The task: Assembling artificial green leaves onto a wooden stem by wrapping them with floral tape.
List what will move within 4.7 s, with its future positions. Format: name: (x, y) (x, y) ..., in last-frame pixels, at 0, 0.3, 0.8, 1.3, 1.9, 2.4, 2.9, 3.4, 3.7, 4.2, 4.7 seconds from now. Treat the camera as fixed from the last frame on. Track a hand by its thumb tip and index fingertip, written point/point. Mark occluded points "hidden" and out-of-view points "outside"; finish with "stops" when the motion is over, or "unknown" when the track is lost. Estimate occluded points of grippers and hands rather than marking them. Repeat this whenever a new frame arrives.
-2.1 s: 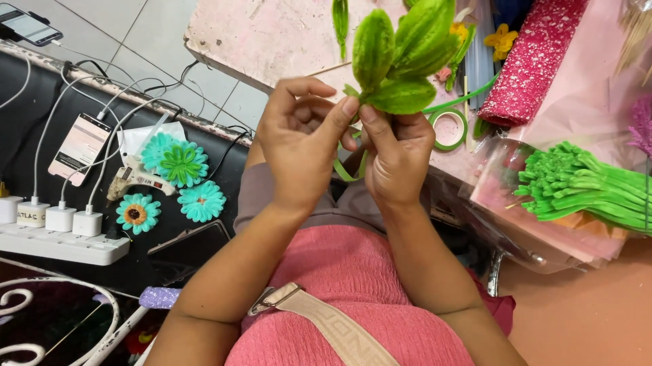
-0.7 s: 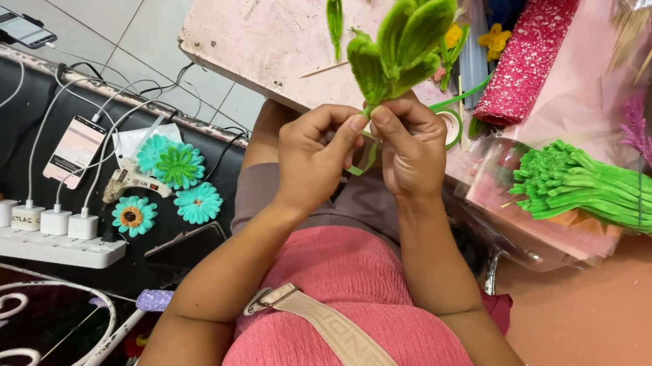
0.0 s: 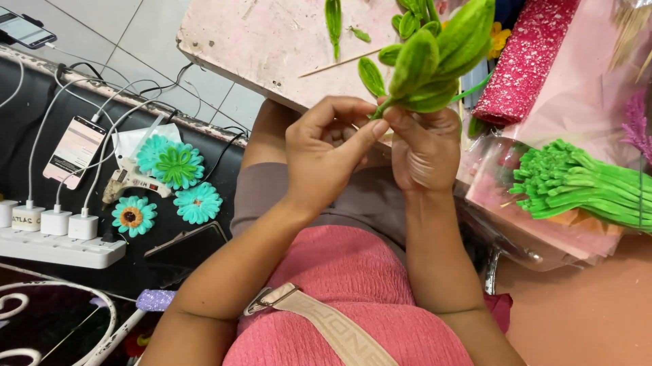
wooden stem with green leaves: (420, 77) (421, 92) (419, 79) (410, 77) (412, 76) (403, 69) (413, 74) (419, 73) (416, 76) (428, 82) (411, 69)
left hand: (382, 121)/(370, 106) (378, 129)/(379, 129) (371, 125)/(371, 116) (371, 117)/(374, 118) (365, 131)/(370, 124) (366, 126)/(366, 120) (373, 129)/(373, 129) (379, 137)/(380, 143) (377, 137)/(375, 135) (375, 130)/(383, 131) (372, 121)/(358, 105)
right hand: (388, 114)/(396, 97) (381, 126)/(391, 119) (378, 110)/(384, 112) (382, 115)/(383, 101) (369, 112)/(372, 107) (386, 105)/(386, 119) (380, 124)/(374, 119) (394, 113)/(384, 125) (385, 110)/(389, 124) (383, 119)/(394, 124) (377, 123)/(371, 114)

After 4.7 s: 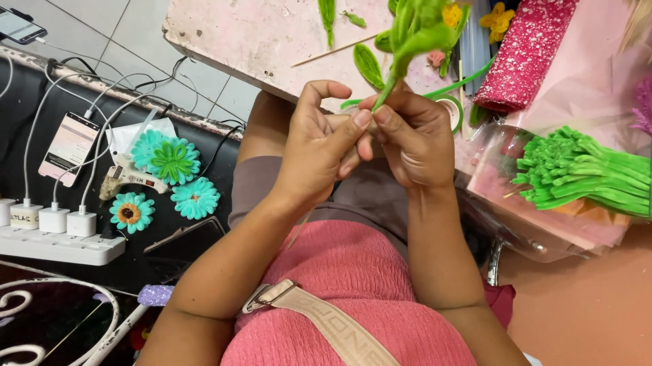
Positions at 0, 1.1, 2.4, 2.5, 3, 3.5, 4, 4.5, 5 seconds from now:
wooden stem with green leaves: (405, 53) (412, 60) (296, 25) (262, 21) (275, 16) (266, 9) (308, 4) (339, 11) (371, 25)
single fuzzy green leaf: (326, 14) (326, 14) (326, 14) (326, 14) (326, 14) outside (310, 35) (297, 49) (328, 44)
strip of green floral tape: hidden (370, 145) (402, 151) (408, 149) (374, 128) (349, 95) (349, 120) (341, 120) (360, 143)
left hand: (365, 110)/(351, 93) (383, 111)/(369, 114) (281, 76)/(294, 96) (257, 71)/(271, 89) (279, 69)/(282, 78) (272, 66)/(270, 60) (304, 65)/(301, 55) (321, 81)/(328, 72) (332, 83)/(334, 73)
right hand: (371, 112)/(365, 103) (371, 112)/(371, 122) (428, 75)/(418, 76) (416, 69)/(417, 70) (362, 75)/(376, 79) (328, 26)/(341, 34) (337, 60)/(349, 57) (331, 80)/(336, 78) (351, 75)/(355, 77)

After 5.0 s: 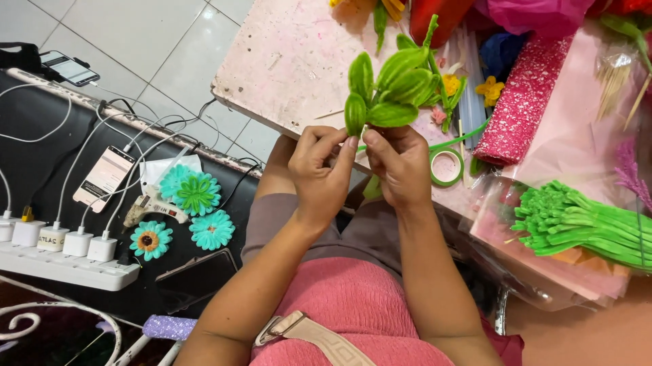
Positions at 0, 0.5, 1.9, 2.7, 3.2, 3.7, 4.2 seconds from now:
wooden stem with green leaves: (385, 94) (380, 108) (399, 87) (392, 99) (387, 103) (377, 103) (379, 104)
single fuzzy green leaf: (354, 113) (328, 106) (363, 100) (349, 118) (348, 117) (343, 103) (338, 103)
strip of green floral tape: (372, 187) (374, 189) (368, 166) (365, 168) (361, 172) stops
left hand: (351, 137)/(353, 129) (333, 124)/(335, 121) (360, 106)/(365, 109) (362, 134)/(357, 130) (354, 137)/(350, 132) (348, 107)/(358, 108) (348, 98)/(342, 107)
right hand: (366, 130)/(370, 132) (372, 130)/(364, 128) (382, 111)/(385, 111) (374, 122)/(380, 124) (371, 130)/(374, 130) (363, 125)/(367, 115) (369, 129)/(371, 124)

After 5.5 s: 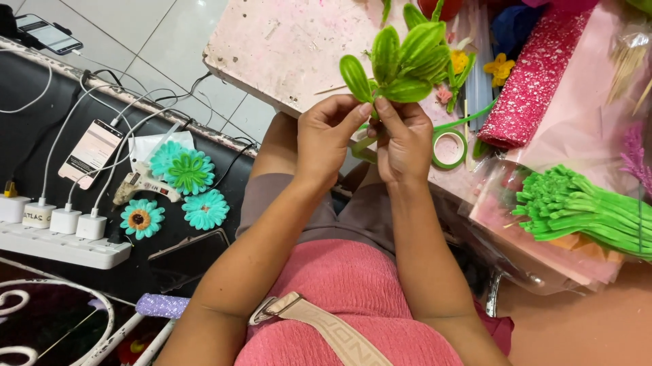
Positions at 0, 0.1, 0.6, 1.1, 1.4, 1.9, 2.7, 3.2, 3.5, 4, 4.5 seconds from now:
wooden stem with green leaves: (397, 77) (395, 77) (390, 87) (381, 79) (378, 76) (365, 72) (356, 64) (400, 88) (405, 85) (392, 87) (417, 108)
single fuzzy green leaf: (354, 78) (353, 78) (354, 87) (344, 83) (349, 80) (337, 81) (327, 72) (372, 80) (375, 78) (363, 79) (401, 120)
strip of green floral tape: (363, 148) (362, 148) (363, 151) (359, 159) (361, 158) (350, 161) (366, 160) (367, 156) (369, 158) (377, 163) (374, 169)
left hand: (372, 104)/(370, 101) (367, 106)/(364, 102) (362, 118)/(360, 115) (355, 111)/(358, 114) (354, 120)/(350, 109) (346, 118)/(345, 109) (336, 107)/(333, 99) (350, 121)/(349, 120) (359, 120)/(364, 115) (350, 112)/(355, 110) (369, 155)/(370, 156)
right hand: (379, 99)/(385, 98) (377, 101)/(383, 103) (371, 110)/(376, 109) (366, 112)/(371, 110) (364, 110)/(368, 109) (352, 114)/(356, 113) (355, 118)/(363, 111) (362, 112)/(370, 121) (365, 112)/(372, 120) (368, 120)/(372, 119) (377, 150)/(369, 134)

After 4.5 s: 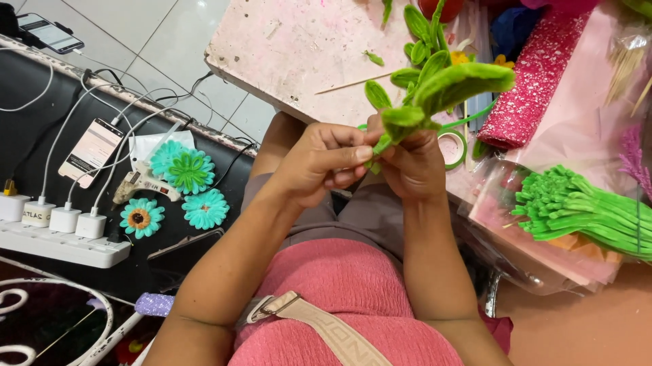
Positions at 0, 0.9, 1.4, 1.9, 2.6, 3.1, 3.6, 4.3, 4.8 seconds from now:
wooden stem with green leaves: (418, 107) (426, 106) (415, 89) (412, 78) (431, 81) (419, 85) (429, 87) (427, 87) (432, 90)
single fuzzy green leaf: (401, 119) (402, 114) hidden hidden hidden hidden hidden (406, 81) (414, 71)
strip of green floral tape: (375, 168) hidden hidden (381, 149) hidden hidden hidden (400, 164) hidden
left hand: (370, 153)/(371, 155) (384, 150)/(387, 159) (382, 136)/(387, 149) (376, 127)/(379, 128) (383, 137)/(382, 145) (380, 140)/(378, 141) (377, 146)/(372, 143) (375, 142)/(382, 143) (377, 147)/(377, 148)
right hand: (378, 148)/(369, 133) (395, 142)/(380, 135) (394, 131)/(388, 128) (387, 117)/(385, 114) (394, 131)/(384, 123) (393, 129)/(386, 119) (388, 124)/(392, 126) (391, 131)/(387, 132) (392, 137)/(394, 135)

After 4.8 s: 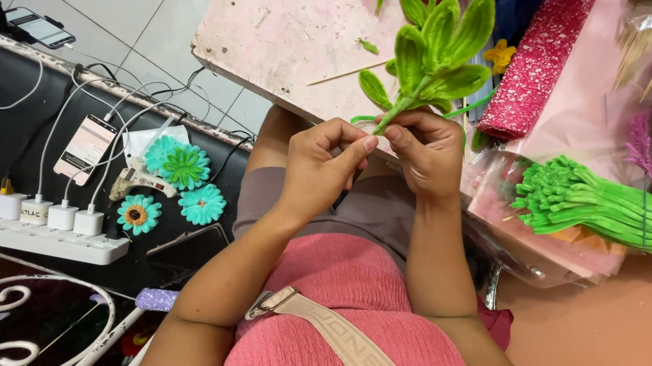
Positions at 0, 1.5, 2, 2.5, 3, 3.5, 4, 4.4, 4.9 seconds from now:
wooden stem with green leaves: (428, 79) (420, 76) (422, 77) (420, 75) (408, 69) (430, 104) (425, 83) (434, 79) (440, 65)
single fuzzy green leaf: (409, 59) (394, 78) (396, 79) (403, 84) (401, 79) (405, 101) (406, 88) (406, 78) (405, 67)
left hand: (371, 140)/(371, 142) (369, 134)/(377, 141) (373, 136)/(379, 144) (369, 134)/(375, 142) (355, 126)/(361, 133) (370, 158)/(373, 170) (380, 142)/(381, 143) (393, 144)/(397, 146) (420, 92)/(407, 94)
right hand: (387, 129)/(389, 127) (384, 126)/(384, 124) (385, 125)/(388, 127) (383, 125)/(377, 121) (375, 129)/(383, 121) (383, 145)/(374, 137) (399, 125)/(398, 116) (407, 122)/(396, 124) (414, 113)/(402, 103)

